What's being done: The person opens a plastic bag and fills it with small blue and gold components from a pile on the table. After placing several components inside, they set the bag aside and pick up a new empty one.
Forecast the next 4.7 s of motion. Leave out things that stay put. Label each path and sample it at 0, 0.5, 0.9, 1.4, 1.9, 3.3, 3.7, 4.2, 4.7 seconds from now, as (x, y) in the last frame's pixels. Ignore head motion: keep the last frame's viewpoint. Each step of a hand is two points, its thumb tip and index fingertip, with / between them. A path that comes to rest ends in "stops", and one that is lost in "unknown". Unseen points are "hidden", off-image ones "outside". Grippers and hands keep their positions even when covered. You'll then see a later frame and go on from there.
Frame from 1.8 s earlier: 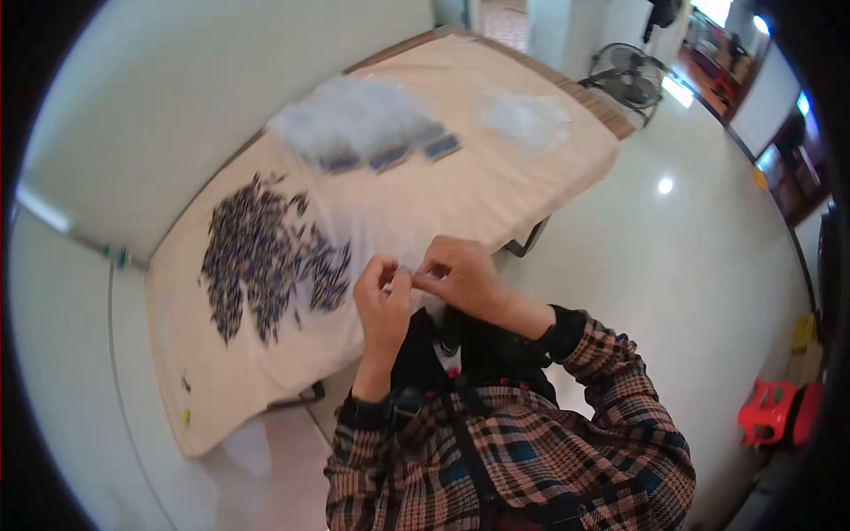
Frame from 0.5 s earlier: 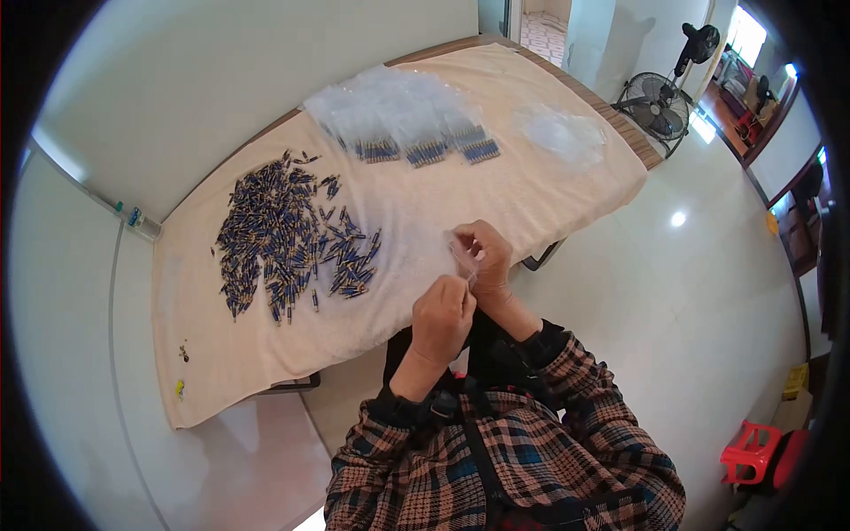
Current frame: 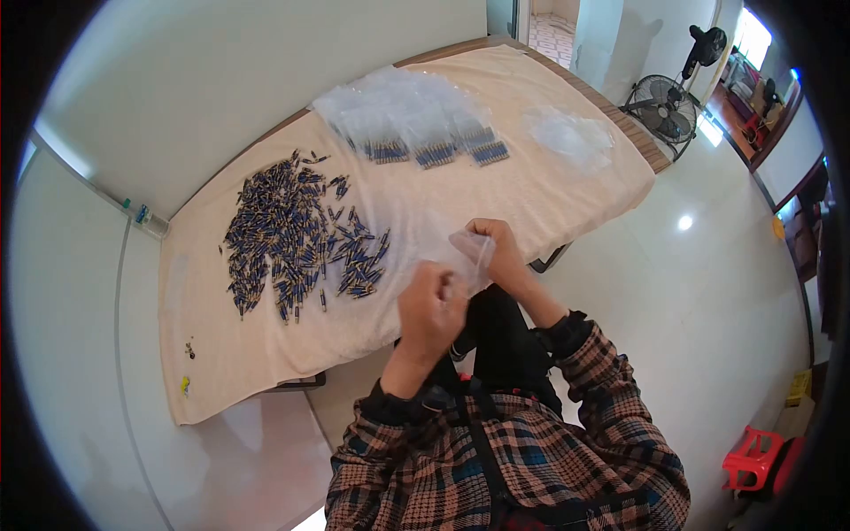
clear plastic zip bag: (458, 258) (443, 248) (444, 240) (449, 240) (455, 227) stops
left hand: (456, 277)/(448, 272) (406, 250)/(410, 261) (406, 249)/(411, 257) (353, 292)/(342, 272) (333, 275)/(322, 260) (329, 304)/(325, 298) (309, 294)/(299, 278) (331, 264)/(314, 243) (324, 269)/(314, 242)
right hand: (454, 238)/(462, 245) (459, 243)/(462, 244) (478, 218)/(481, 224) (482, 209)/(481, 208) (382, 269)/(372, 253) (330, 292)/(315, 269) (324, 286)/(300, 264) (333, 262)/(316, 243) (375, 254)/(363, 217)

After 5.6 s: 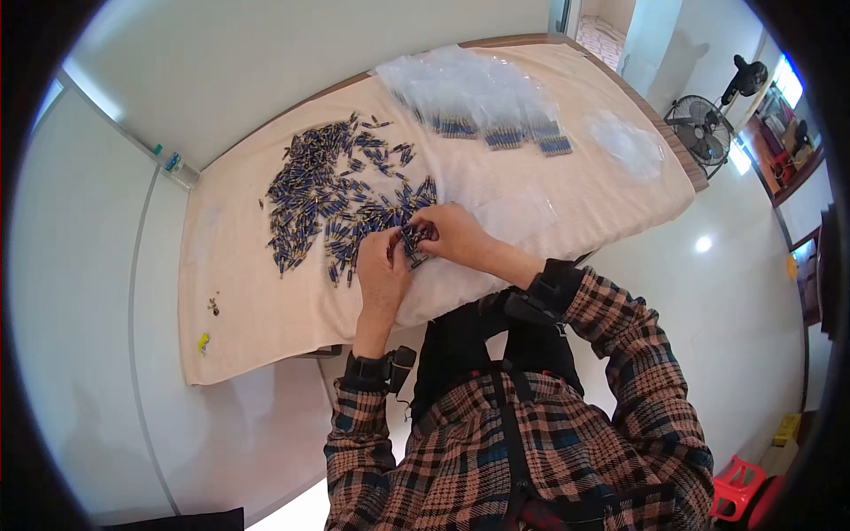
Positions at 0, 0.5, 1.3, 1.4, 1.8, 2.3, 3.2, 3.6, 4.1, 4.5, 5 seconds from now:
bunch of blue and gold components: (413, 236) (424, 226) (438, 212) (440, 213) (443, 213) (439, 210) (447, 218) (446, 228) (458, 236) (475, 226) (518, 220)
left hand: (398, 245)/(396, 229) (426, 239)/(422, 222) (422, 225)/(422, 218) (424, 225)/(423, 220) (422, 225)/(423, 224) (407, 215)/(412, 215) (426, 235)/(427, 233) (428, 244)/(429, 243) (437, 251)/(438, 251) (452, 238)/(451, 243) (470, 226)/(473, 226)
right hand: (422, 246)/(413, 223) (426, 231)/(425, 221) (431, 231)/(425, 211) (431, 231)/(426, 210) (433, 228)/(426, 214) (436, 222)/(434, 222) (432, 230)/(427, 227) (431, 235)/(429, 236) (439, 243)/(437, 242) (451, 236)/(447, 230) (487, 235)/(486, 220)

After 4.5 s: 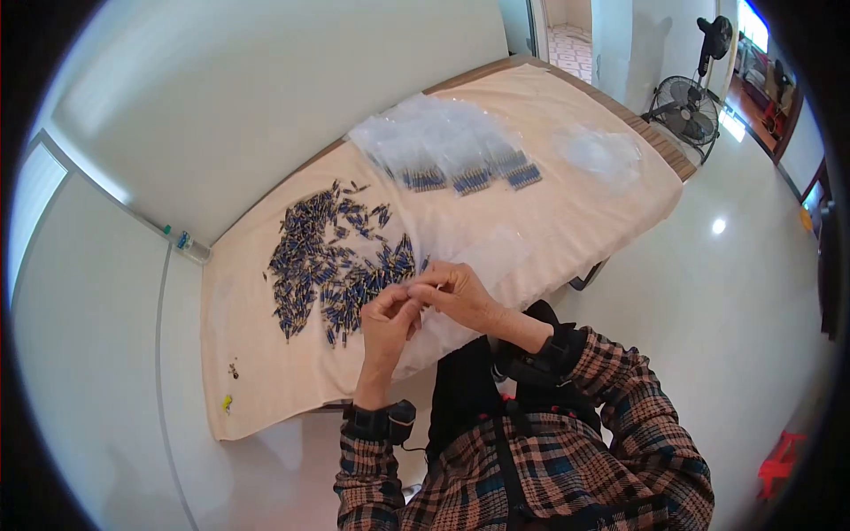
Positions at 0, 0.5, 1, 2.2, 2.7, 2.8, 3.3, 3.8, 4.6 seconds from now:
bunch of blue and gold components: (406, 289) (443, 278) (517, 250) (526, 248) stops
left hand: (418, 295)/(418, 299) (432, 281)/(436, 280) (471, 284)/(464, 278) (484, 289)/(482, 270) stops
right hand: (415, 293)/(413, 288) (449, 287)/(447, 272) (519, 259)/(516, 257) (531, 250)/(528, 246) (545, 245)/(536, 236) (543, 243)/(533, 232) (539, 247)/(532, 237) (525, 254)/(522, 242) (518, 241)/(517, 233)

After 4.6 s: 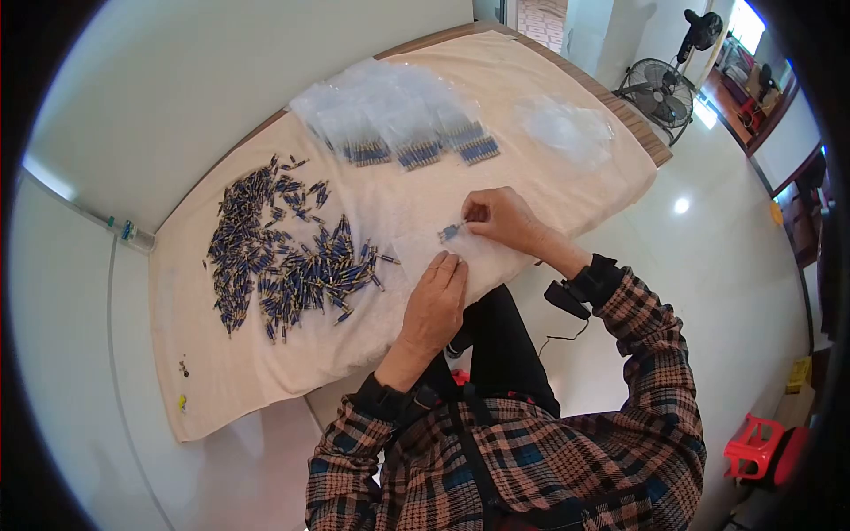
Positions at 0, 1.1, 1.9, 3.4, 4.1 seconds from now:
left hand: (460, 286)/(463, 264) (315, 274)/(302, 259) (321, 272)/(316, 260) (319, 252)/(325, 256) (327, 265)/(330, 263)
right hand: (470, 225)/(469, 215) (341, 269)/(321, 243) (344, 257)/(340, 249) (341, 243)/(335, 247) (346, 261)/(344, 255)

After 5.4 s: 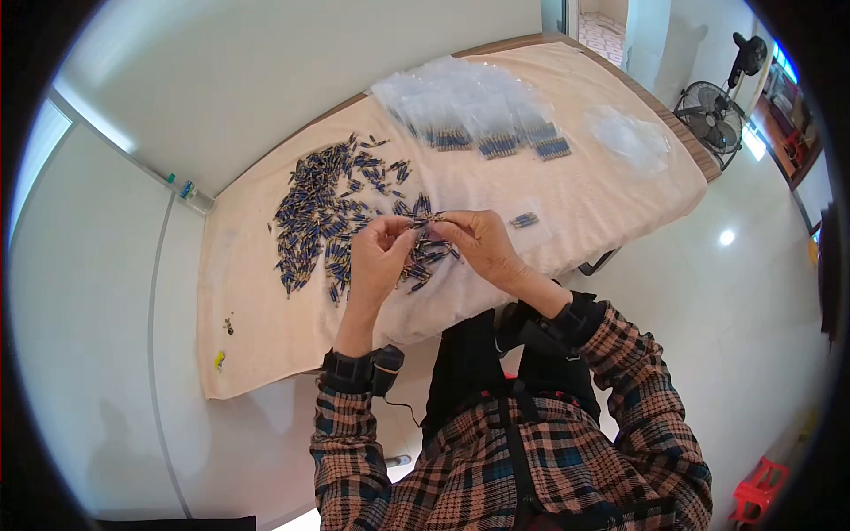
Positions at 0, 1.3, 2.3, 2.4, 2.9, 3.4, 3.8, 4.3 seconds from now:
bunch of blue and gold components: (424, 223) (533, 221) (544, 220) (539, 226) (522, 224) stops
left hand: (418, 233)/(419, 229) (495, 235)/(491, 230) (512, 252)/(506, 229) (512, 252)/(506, 230) (512, 251)/(507, 233) (511, 254)/(509, 241) (512, 258)/(520, 242) (507, 256)/(524, 242)
right hand: (436, 226)/(429, 228) (550, 217)/(544, 214) (552, 216)/(550, 216) (550, 220)/(549, 219) (551, 228)/(548, 213) (545, 232)/(549, 217) (536, 231)/(552, 214) (529, 227)/(553, 215)

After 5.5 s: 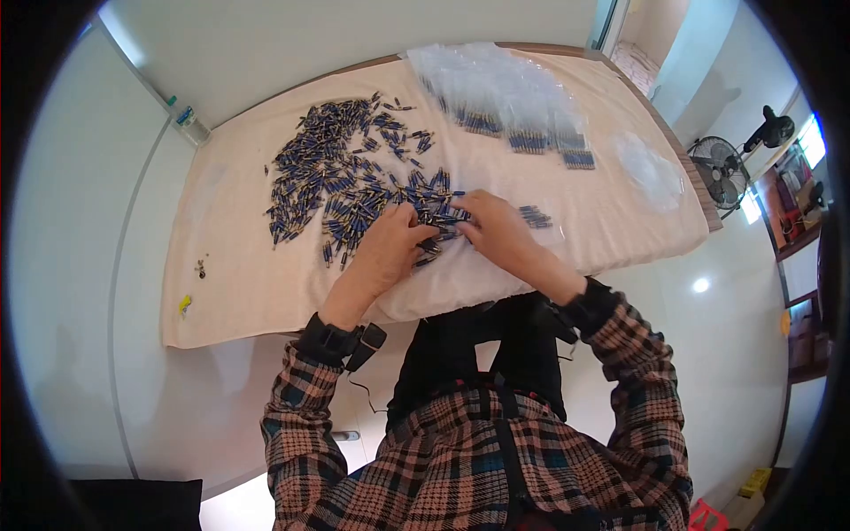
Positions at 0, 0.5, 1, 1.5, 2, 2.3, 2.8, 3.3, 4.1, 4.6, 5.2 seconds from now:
bunch of blue and gold components: hidden (429, 224) (423, 226) (431, 223) (438, 223) (442, 228) (453, 235) (497, 239) (575, 221) (560, 222) (552, 233)
left hand: (416, 249)/(429, 238) (412, 239)/(413, 229) (407, 218)/(400, 221) (418, 219)/(416, 216) (424, 225)/(424, 222) (434, 229)/(432, 228) (449, 242)/(446, 241) (484, 241)/(485, 242) (506, 243)/(509, 229) (510, 247)/(509, 235) (508, 247)/(510, 236)
right hand: (464, 226)/(458, 204) (441, 231)/(439, 215) (437, 235)/(440, 229) (446, 223)/(441, 221) (455, 219)/(447, 220) (455, 223)/(447, 221) (461, 237)/(457, 228) (510, 237)/(504, 236) (586, 214)/(579, 216) (569, 218)/(563, 217) (564, 234)/(558, 230)

